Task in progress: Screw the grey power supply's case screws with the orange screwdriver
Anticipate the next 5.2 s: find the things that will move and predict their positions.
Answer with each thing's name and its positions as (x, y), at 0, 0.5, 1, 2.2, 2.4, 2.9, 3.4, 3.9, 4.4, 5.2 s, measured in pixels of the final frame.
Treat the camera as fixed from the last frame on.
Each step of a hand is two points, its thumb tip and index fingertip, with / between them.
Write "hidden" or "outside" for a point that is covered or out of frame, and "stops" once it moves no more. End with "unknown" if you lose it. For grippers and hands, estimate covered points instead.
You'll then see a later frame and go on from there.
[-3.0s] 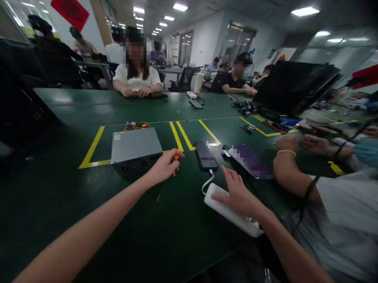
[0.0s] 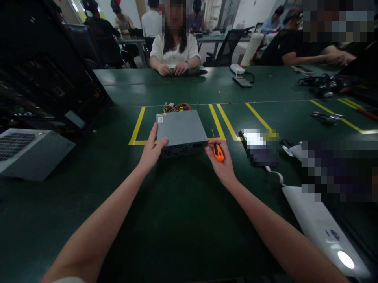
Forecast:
orange and black screwdriver: (218, 150) (217, 161) (217, 180) (205, 168) (203, 169) (214, 174) (186, 206) (180, 227) (180, 227) (184, 220)
grey power supply with coloured wires: (181, 133) (174, 141) stops
left hand: (165, 137)/(158, 122) (150, 150)/(149, 136) unknown
right hand: (210, 148)/(211, 144) (206, 162)/(207, 154) (203, 182)/(207, 169) (199, 172)/(198, 161) (198, 174)/(197, 163) (202, 177)/(207, 163) (179, 206)/(183, 196) (170, 217)/(173, 214) (170, 217)/(172, 213) (174, 210)/(178, 206)

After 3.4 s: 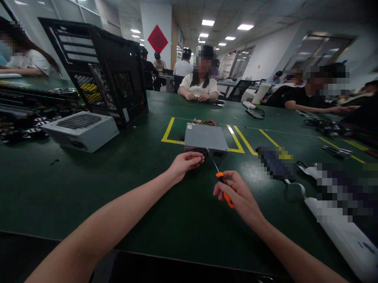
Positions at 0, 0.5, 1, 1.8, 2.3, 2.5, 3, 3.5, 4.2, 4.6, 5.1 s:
orange and black screwdriver: (224, 185) (217, 203) (217, 203) (220, 198) (221, 192) (221, 191) (226, 189) (241, 178) (227, 185) (226, 184) (229, 183)
left hand: (202, 160)/(203, 156) (202, 159)/(203, 154) (203, 160)/(205, 155) (204, 160)/(207, 155) (200, 157)/(206, 156) (200, 157)/(207, 156) (205, 160)/(207, 158) (202, 163)/(210, 158) (201, 164)/(209, 160) (187, 185)/(202, 177) (203, 161)/(212, 158)
right hand: (219, 181)/(219, 178) (210, 191)/(208, 193) (210, 191)/(208, 193) (213, 187)/(213, 188) (215, 179)/(215, 183) (216, 179)/(215, 182) (223, 175)/(220, 179) (238, 178)/(232, 172) (224, 191)/(222, 188) (223, 196)/(219, 193) (224, 195)/(220, 186)

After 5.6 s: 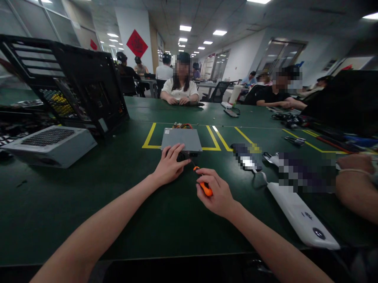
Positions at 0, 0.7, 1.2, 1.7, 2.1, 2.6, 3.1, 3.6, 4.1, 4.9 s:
left hand: (182, 165)/(191, 160) (181, 165)/(194, 157) (179, 166)/(193, 160) (180, 166)/(192, 161) (179, 162)/(186, 159) (180, 161)/(188, 155) (180, 161)/(187, 155) (180, 162)/(187, 156) (180, 161)/(187, 156) (185, 156)/(186, 150)
right hand: (198, 187)/(198, 182) (191, 192)/(194, 187) (192, 191)/(193, 184) (194, 189)/(196, 182) (194, 190)/(195, 186) stops

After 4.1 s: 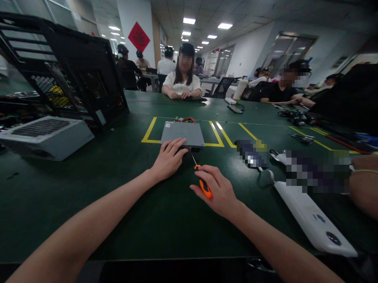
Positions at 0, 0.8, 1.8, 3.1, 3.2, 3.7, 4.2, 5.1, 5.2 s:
orange and black screwdriver: (202, 179) (202, 178) (202, 179) (210, 185) (214, 186) (216, 185) (215, 192) (209, 195) (209, 195)
left hand: (181, 156)/(188, 150) (186, 150)/(188, 144) (186, 150)/(188, 144) (185, 150)/(188, 144) (182, 152)/(188, 145) (185, 170)/(187, 170) (190, 161)/(190, 161) stops
right hand: (195, 186)/(196, 177) (193, 189)/(197, 176) (194, 189)/(195, 178) (205, 190)/(203, 191) (210, 189)/(207, 192) (213, 184)/(210, 190) (213, 196)/(210, 200) (206, 202)/(204, 202) (206, 202)/(204, 203)

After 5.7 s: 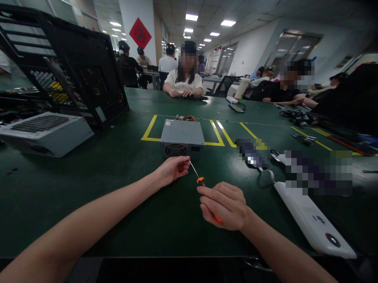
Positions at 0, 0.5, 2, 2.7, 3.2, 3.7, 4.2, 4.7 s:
orange and black screwdriver: (207, 196) (206, 197) (214, 185) (214, 181) stops
left hand: (190, 158)/(189, 161) (189, 161)/(189, 157) (190, 158)/(194, 156) (191, 161)/(194, 157) (192, 161)/(194, 157) (192, 161)/(194, 157) (195, 159)/(200, 153) (195, 156)/(202, 151)
right hand: (202, 203)/(201, 203) (201, 203)/(200, 203) (207, 190)/(207, 191) (207, 184)/(208, 185) stops

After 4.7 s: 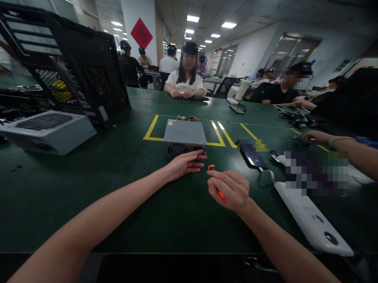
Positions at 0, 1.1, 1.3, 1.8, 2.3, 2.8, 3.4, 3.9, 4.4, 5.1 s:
orange and black screwdriver: (215, 179) (212, 177) (215, 178) (213, 179) (215, 176) (215, 178) (217, 176) (220, 175) (218, 176) (218, 169)
left hand: (198, 155)/(204, 150) (190, 154)/(196, 139) (189, 154)/(194, 139) (187, 153)/(192, 139) (186, 154)/(191, 139) (187, 158)/(195, 151) (189, 159)/(201, 152) stops
right hand: (209, 182)/(209, 184) (206, 185)/(206, 179) (209, 183)/(209, 175) (205, 186)/(206, 181) (207, 182)/(209, 174) (206, 184)/(208, 181) (210, 181)/(212, 178) (210, 180)/(212, 172) (209, 180)/(214, 175) (213, 175)/(209, 171)

